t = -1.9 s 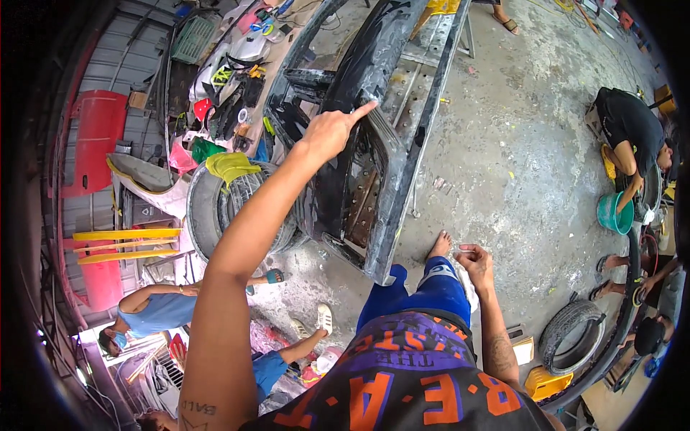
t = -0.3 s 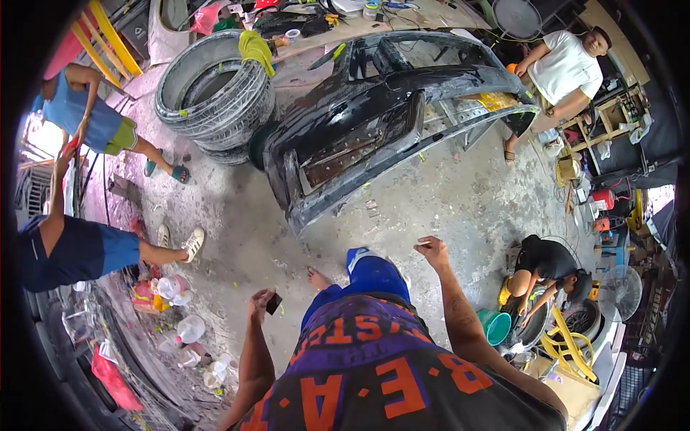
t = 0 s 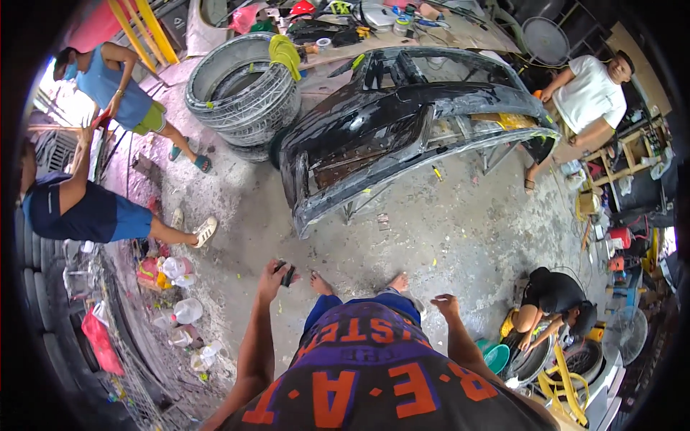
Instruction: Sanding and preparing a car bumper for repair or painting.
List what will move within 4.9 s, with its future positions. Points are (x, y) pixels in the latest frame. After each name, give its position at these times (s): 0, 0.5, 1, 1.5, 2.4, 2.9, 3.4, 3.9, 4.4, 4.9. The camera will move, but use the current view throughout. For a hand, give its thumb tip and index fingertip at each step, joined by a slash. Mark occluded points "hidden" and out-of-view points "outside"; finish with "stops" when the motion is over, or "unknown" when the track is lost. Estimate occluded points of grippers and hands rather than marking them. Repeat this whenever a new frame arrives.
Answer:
small dark sandpaper piece: (287, 276) hidden hidden hidden (320, 324) (327, 282) (326, 286) (325, 293) (313, 291) (301, 289)
white cigarette: (438, 301) (484, 313) (483, 319) (480, 303) (478, 269) (477, 300) (478, 290) (478, 291) hidden hidden
left hand: (291, 263)/(289, 263) (400, 155)/(371, 116) (382, 174)/(365, 130) (322, 205)/(303, 174) (330, 320)/(326, 321) (338, 281)/(332, 281) (336, 286)/(330, 285) (335, 291)/(330, 290) (334, 288)/(329, 284) (310, 287)/(306, 288)
right hand: (431, 300)/(437, 297) (478, 310)/(481, 308) (479, 318)/(483, 315) (473, 306)/(478, 302) (472, 271)/(476, 266) (470, 299)/(475, 296) (473, 290)/(477, 286) (472, 290)/(474, 287) (478, 295)/(480, 288) (435, 156)/(437, 153)

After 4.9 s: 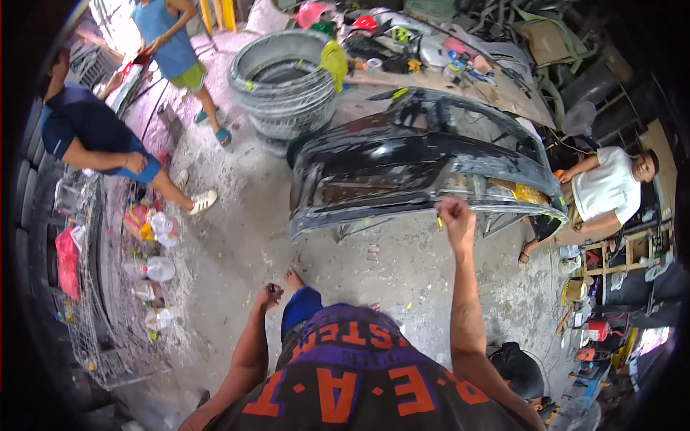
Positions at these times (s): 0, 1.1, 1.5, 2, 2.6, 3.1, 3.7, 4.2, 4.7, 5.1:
small dark sandpaper piece: (274, 290) (215, 267) (231, 226) (290, 162) hidden hidden (290, 156) (297, 182) (301, 185) (298, 179)
narrow dark sanding block: hidden hidden hidden (320, 155) (312, 147) (305, 140) (294, 137) (282, 142) (285, 164) (293, 166)
left hand: (283, 291)/(279, 291) (224, 267)/(222, 266) (238, 227)/(236, 227) (289, 162)/(288, 161) (316, 178)/(319, 177) (308, 141)/(308, 145) (292, 132)/(298, 135) (274, 143)/(282, 145) (281, 174)/(285, 159) (295, 172)/(297, 168)
right hand: (439, 207)/(441, 205) (325, 179)/(326, 177) (332, 201)/(335, 199) (369, 223)/(372, 225) (284, 230)/(291, 228) (273, 184)/(280, 186) (294, 159)/(296, 160) (301, 186)/(305, 186) (313, 191)/(309, 190) (309, 187)/(308, 186)

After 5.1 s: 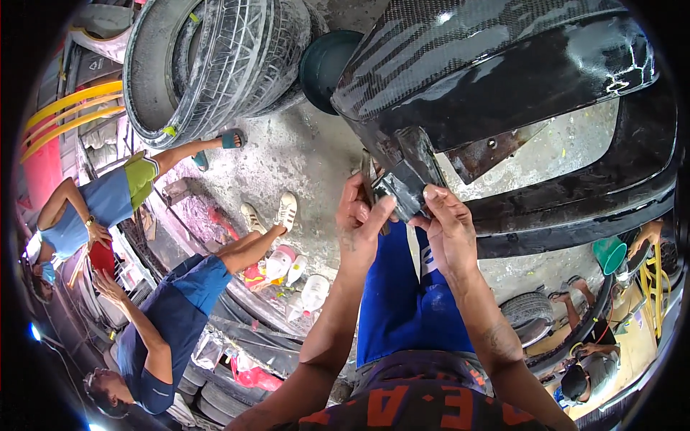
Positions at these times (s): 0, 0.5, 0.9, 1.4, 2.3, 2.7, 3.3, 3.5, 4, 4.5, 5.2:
small dark sandpaper piece: (399, 196) (413, 195) (409, 196) (400, 201) (410, 136) (419, 142) (414, 144) (428, 167) (421, 154) (417, 148) hidden
narrow dark sanding block: (372, 192) (371, 219) (378, 209) (387, 232) (402, 133) hidden hidden hidden hidden hidden hidden
left hand: (384, 196)/(372, 170) (397, 219)/(380, 194) (376, 189)/(386, 177) (384, 200)/(399, 190) (401, 147)/(420, 129) (396, 141)/(429, 138) (391, 137)/(424, 140) (401, 154)/(432, 160) (398, 151)/(427, 153) (401, 148)/(428, 150) (393, 135)/(430, 148)
right hand: (430, 194)/(424, 190) (437, 189)/(412, 189) (439, 190)/(417, 188) (413, 203)/(416, 197) (479, 278)/(501, 257) (501, 212)/(525, 205) (498, 212)/(519, 210) (499, 213)/(521, 211) (497, 213)/(522, 208) (500, 211)/(523, 210) (507, 211)/(527, 211)

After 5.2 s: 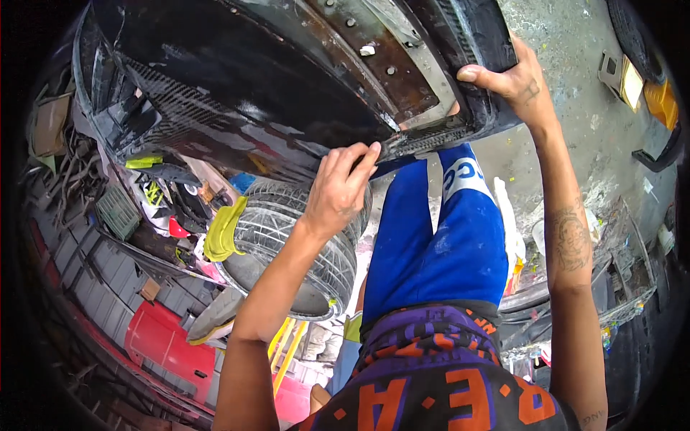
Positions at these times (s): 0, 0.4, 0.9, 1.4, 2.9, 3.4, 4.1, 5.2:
small dark sandpaper piece: hidden hidden hidden hidden (389, 130) (440, 128) hidden (670, 148)
left hand: (373, 169)/(385, 142) (394, 157)/(409, 134) (381, 161)/(397, 139) (377, 163)/(392, 140) (378, 153)/(382, 126) (444, 137)/(438, 112) unknown
right hand: (462, 70)/(473, 30) (458, 64)/(467, 23) (453, 69)/(465, 13) (453, 69)/(466, 15) (450, 73)/(470, 24) (486, 88)/(484, 29) (627, 238)/(618, 234) (618, 267)/(616, 264)

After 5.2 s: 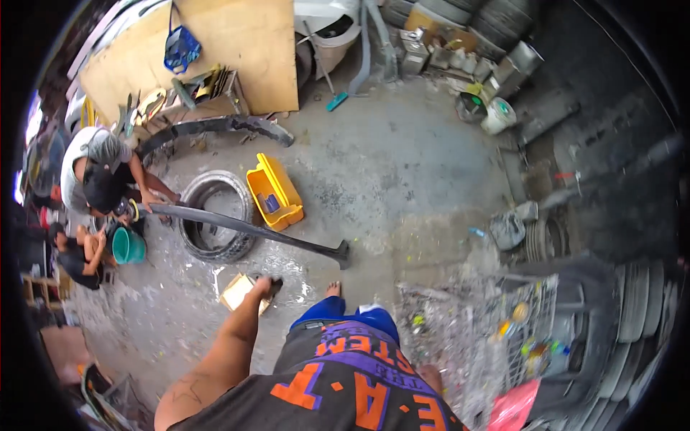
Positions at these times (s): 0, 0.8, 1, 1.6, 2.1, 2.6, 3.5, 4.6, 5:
small dark sandpaper piece: (275, 286) (296, 188) (283, 175) (236, 126) (205, 125) (183, 152) (187, 157) hidden hidden
narrow dark sanding block: (271, 292) (298, 193) (284, 179) (238, 129) (208, 127) (185, 153) (189, 160) (172, 131) (163, 129)
angular black panel with green putty: hidden hidden hidden (192, 89) (192, 89) (192, 89) (192, 89) (174, 80) (161, 72)
left hand: (280, 289)/(275, 288) (302, 187)/(296, 193) (288, 172)/(283, 179) (240, 122)/(236, 129) (208, 120)/(205, 130) (184, 148)/(183, 155) (186, 154)/(191, 165) (176, 120)/(178, 126) (167, 120)/(168, 124)
right hand: (426, 364)/(424, 363) (426, 139)/(424, 141) (394, 146)/(392, 151) (329, 88)/(328, 91) (275, 56)/(274, 59) (212, 67)/(213, 69) (177, 79)/(176, 79) (193, 97)/(194, 97) (190, 94)/(191, 94)

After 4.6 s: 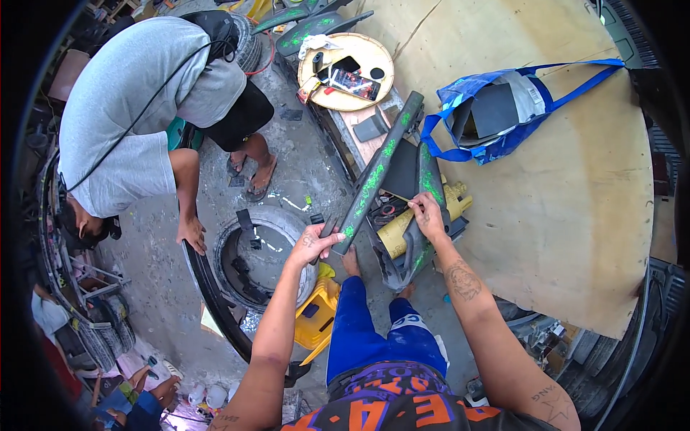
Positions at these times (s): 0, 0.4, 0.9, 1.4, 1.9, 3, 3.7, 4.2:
narrow dark sanding block: (322, 238) (313, 228) (309, 228) (306, 227) (327, 236) (334, 226) (318, 231) (309, 285)
yellow-backed sandpaper sheet: (400, 172) (398, 175) (421, 178) (438, 180) (465, 218) (468, 244) (451, 241) (360, 260)
left hand: (344, 237)/(338, 236) (334, 226)/(331, 224) (328, 222)/(326, 223) (323, 219)/(322, 221) (344, 238)/(339, 236) (345, 233)/(340, 226) (336, 230)/(336, 225) (324, 276)/(322, 276)
right hand: (412, 203)/(413, 201) (418, 196)/(418, 193) (448, 193)/(443, 190) (469, 194)/(465, 191) (497, 237)/(493, 232) (500, 259)/(496, 255) (486, 258)/(481, 253) (414, 267)/(410, 264)

